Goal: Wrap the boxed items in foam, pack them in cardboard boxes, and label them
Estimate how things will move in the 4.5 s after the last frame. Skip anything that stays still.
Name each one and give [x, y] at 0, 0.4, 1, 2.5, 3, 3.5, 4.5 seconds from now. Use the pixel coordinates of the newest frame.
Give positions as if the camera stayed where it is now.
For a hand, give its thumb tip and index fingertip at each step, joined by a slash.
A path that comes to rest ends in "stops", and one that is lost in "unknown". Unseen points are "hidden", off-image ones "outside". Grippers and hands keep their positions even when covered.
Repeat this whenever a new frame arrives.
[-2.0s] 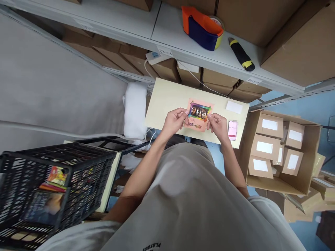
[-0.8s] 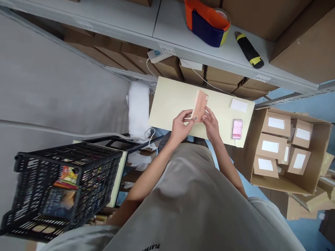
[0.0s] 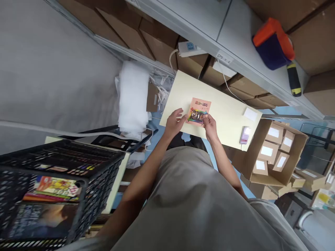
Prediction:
small pink box with colorful cover: [199, 112] [184, 95] [186, 93] stops
white foam sheet: hidden hidden hidden [163, 102] [153, 105] [158, 97] [213, 118]
left hand: [187, 116]/[184, 110] [175, 101]/[177, 96] [147, 106]/[149, 104] [161, 109]/[162, 108] [156, 102]/[157, 106] [159, 95]/[162, 101] [204, 115]/[196, 109]
right hand: [203, 113]/[200, 114] [185, 94]/[186, 97] [164, 96]/[168, 95] unknown

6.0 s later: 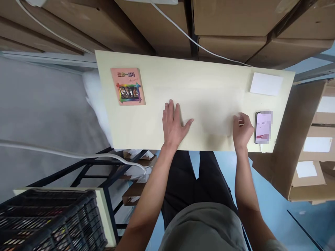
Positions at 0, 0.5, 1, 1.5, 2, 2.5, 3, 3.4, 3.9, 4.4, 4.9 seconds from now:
small pink box with colorful cover: [128, 86] [128, 86] [121, 87] [140, 101] [177, 111] [178, 110] [178, 110] [177, 109] [176, 108] [177, 107] [192, 110]
white foam sheet: [202, 112] [187, 110] [187, 107] [187, 107] [187, 107] [187, 107] [194, 108] [198, 108] [199, 108] [201, 108] [210, 108]
left hand: [194, 119]/[180, 104] [176, 122]/[174, 111] [102, 90]/[100, 84] [117, 99]/[128, 101] [164, 113]/[167, 112] [160, 116]/[156, 115] [167, 118]/[166, 111] [170, 116]/[171, 110] [170, 120]/[166, 111] [171, 119]/[167, 117] [190, 129]/[191, 119]
right hand: [238, 116]/[239, 114] [185, 118]/[187, 109] [129, 104]/[127, 93] [147, 110]/[156, 99] [184, 115]/[187, 110] [187, 115]/[188, 108] [190, 116]/[188, 109] [182, 117]/[179, 107] [173, 112]/[169, 98] [175, 113]/[171, 99] [195, 109]/[191, 102]

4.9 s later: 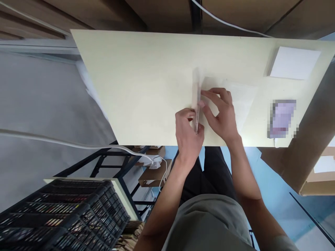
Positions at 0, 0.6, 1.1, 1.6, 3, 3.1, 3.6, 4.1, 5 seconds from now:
small pink box with colorful cover: [197, 103] [205, 103] [206, 106] [238, 110] [105, 89] [104, 86] stops
white foam sheet: [220, 101] [212, 102] [212, 105] [240, 107] [101, 87] [102, 85] stops
left hand: [195, 125]/[196, 114] [207, 128]/[213, 117] [201, 107]/[196, 100] [236, 126]/[241, 119] [97, 93]/[97, 85] [93, 93]/[94, 83] [40, 124]/[48, 115] outside outside
right hand: [201, 103]/[196, 93] [219, 102]/[219, 99] [221, 103]/[219, 100] [247, 118]/[242, 119] [125, 91]/[131, 92] [122, 89]/[127, 90] [96, 103]/[110, 100] outside outside

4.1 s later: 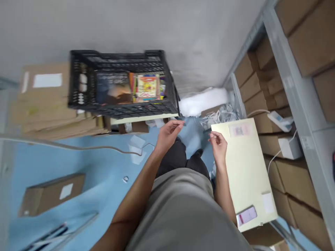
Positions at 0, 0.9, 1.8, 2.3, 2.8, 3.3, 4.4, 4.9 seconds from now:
brown cardboard box with white labels: [44, 91] outside outside outside [244, 173] [287, 185] [286, 190] [297, 199]
left hand: [185, 125]/[182, 125] [16, 121]/[14, 128] outside [5, 80]/[46, 85] [206, 144]/[209, 129] [242, 158]/[247, 144] [249, 166]/[254, 153] [261, 162]/[264, 159]
right hand: [211, 134]/[210, 134] outside/[16, 151] outside/[7, 116] [130, 123]/[155, 120] [262, 198]/[263, 190] [272, 213]/[270, 211] [268, 205]/[262, 202] [272, 205]/[269, 200]

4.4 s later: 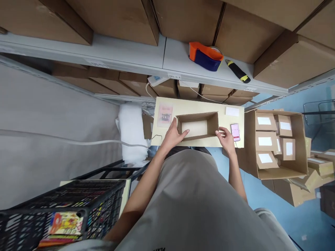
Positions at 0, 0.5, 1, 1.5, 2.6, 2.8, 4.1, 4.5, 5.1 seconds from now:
brown cardboard box with white labels: [198, 126] [203, 121] [202, 118] [203, 118] [198, 118] [198, 118] [197, 121] [198, 120] [200, 123]
left hand: [187, 131]/[180, 118] [185, 121]/[184, 115] [193, 121]/[194, 121] [189, 109]/[188, 102] [187, 112]/[186, 106] [188, 112]/[186, 106] [186, 117]/[187, 114] [185, 112]/[188, 115] [186, 119]/[187, 118]
right hand: [216, 131]/[218, 128] [219, 125]/[218, 123] [207, 133]/[209, 127] [208, 119]/[223, 111] [206, 114]/[212, 112] [206, 114]/[212, 112] [216, 116]/[215, 115] [215, 116]/[205, 122] [212, 117]/[208, 122]

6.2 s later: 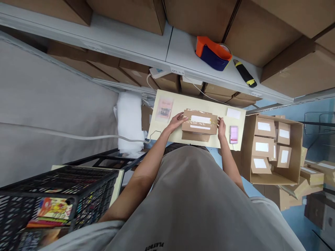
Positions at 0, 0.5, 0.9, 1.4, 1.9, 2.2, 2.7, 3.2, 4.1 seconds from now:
brown cardboard box with white labels: [199, 124] [196, 125] [195, 127] [189, 135] stops
orange and blue tape dispenser: [214, 54] [214, 54] [214, 54] [210, 50] [202, 74] [192, 102] [196, 116] [203, 123] [208, 131]
left hand: [188, 118]/[185, 113] [190, 121]/[186, 114] [189, 108]/[183, 100] [193, 80]/[184, 62] [186, 103]/[182, 93] [188, 118]/[186, 116] [184, 124]/[182, 112] [193, 126]/[191, 123] [180, 121]/[179, 123]

